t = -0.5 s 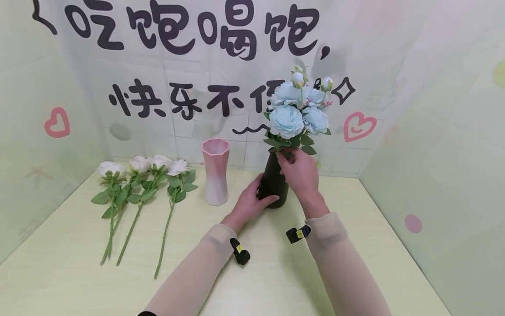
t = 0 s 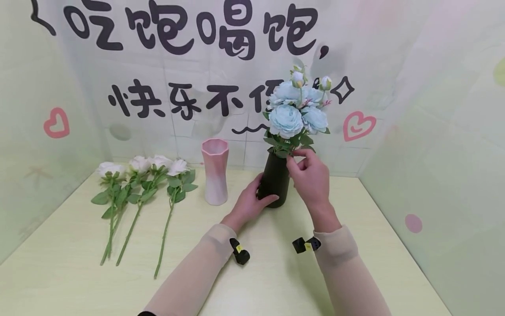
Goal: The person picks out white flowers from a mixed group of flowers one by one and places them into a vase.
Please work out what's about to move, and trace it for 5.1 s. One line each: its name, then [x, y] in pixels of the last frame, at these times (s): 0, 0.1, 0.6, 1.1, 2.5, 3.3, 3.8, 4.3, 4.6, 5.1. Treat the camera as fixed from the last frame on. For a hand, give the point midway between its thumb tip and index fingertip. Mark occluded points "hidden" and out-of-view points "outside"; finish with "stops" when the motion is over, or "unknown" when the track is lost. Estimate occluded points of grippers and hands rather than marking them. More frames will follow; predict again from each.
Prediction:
white rose stem: [174, 198] [174, 198] [174, 198] [174, 198] [169, 202] [170, 202] [173, 202] [174, 192] [167, 174] [150, 135]
left hand: [264, 183] [264, 183] [262, 183] [244, 189] [160, 216] [157, 230] [165, 222] [166, 216] [163, 204] [159, 178]
right hand: [282, 155] [283, 157] [276, 164] [258, 167] [207, 176] [207, 181] stops

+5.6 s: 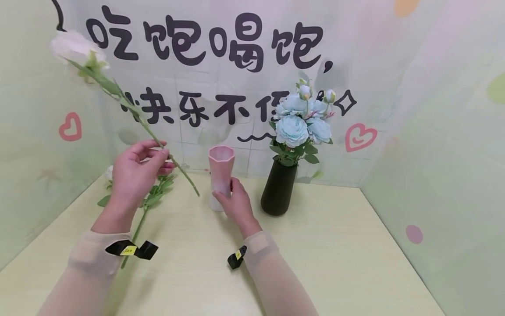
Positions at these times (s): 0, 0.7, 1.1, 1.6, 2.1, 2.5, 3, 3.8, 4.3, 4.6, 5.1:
white rose stem: [126, 103] [89, 133] [103, 137] [119, 129] [137, 114] [169, 103] [191, 114] [194, 124] [195, 122] [195, 126] [195, 126]
left hand: [161, 148] [160, 141] [170, 146] [176, 144] [185, 140] [199, 145] [208, 150] [198, 151] [200, 149] [197, 153] [187, 161]

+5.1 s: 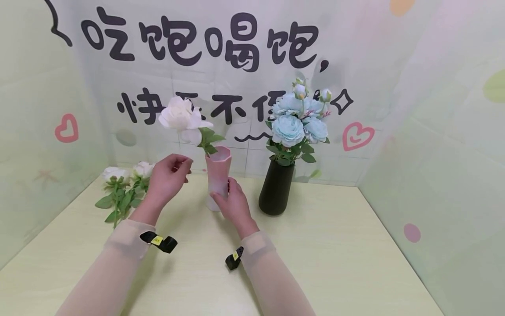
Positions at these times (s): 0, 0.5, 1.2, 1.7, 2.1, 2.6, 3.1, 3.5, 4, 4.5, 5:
white rose stem: [150, 184] [150, 184] [150, 184] [149, 193] [150, 194] [158, 196] [159, 183] [157, 164] [155, 155] [142, 139] [120, 139]
left hand: [184, 161] [164, 167] [145, 202] [139, 206] [140, 208] [150, 202] [153, 189] [154, 174] [152, 167] [149, 156] [144, 152]

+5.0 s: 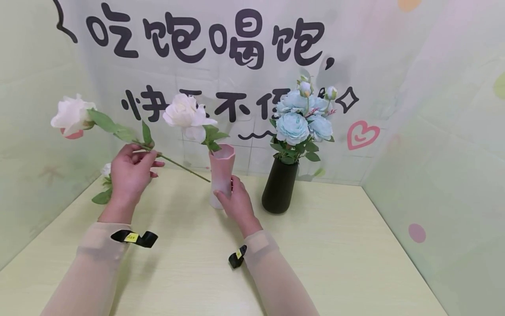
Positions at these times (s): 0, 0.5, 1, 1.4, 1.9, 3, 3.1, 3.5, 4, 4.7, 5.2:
white rose stem: [126, 137] [111, 144] [104, 147] [104, 145] [103, 143] [140, 97] [146, 90] [170, 82] [191, 89] [222, 130] [221, 128]
left hand: [148, 149] [141, 146] [133, 142] [135, 141] [137, 139] [171, 124] [175, 122] [184, 118] [197, 130] [207, 148] [196, 148]

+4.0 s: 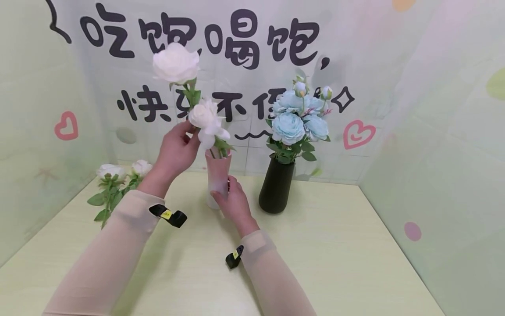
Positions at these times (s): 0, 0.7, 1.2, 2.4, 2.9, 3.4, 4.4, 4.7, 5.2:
white rose stem: [187, 90] [219, 130] stops
pinkish-white rose stem: [130, 186] [130, 186] [130, 186] [130, 186] [129, 187] [137, 191] [154, 184] [157, 175] [160, 161]
left hand: [193, 131] [203, 148] [192, 149] [142, 165] [120, 196] [119, 203] [142, 189] [145, 182] [148, 171]

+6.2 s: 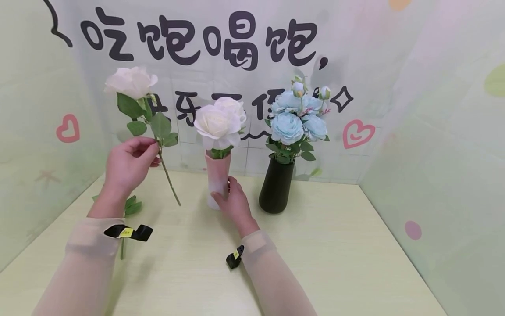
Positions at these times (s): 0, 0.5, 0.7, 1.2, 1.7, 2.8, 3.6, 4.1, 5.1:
pinkish-white rose stem: [149, 125] [137, 96] [127, 89] [108, 79] [138, 88] [195, 117] [189, 129] stops
left hand: [152, 146] [148, 124] [146, 115] [140, 100] [164, 113] [199, 156] [198, 154] [192, 159] [175, 174]

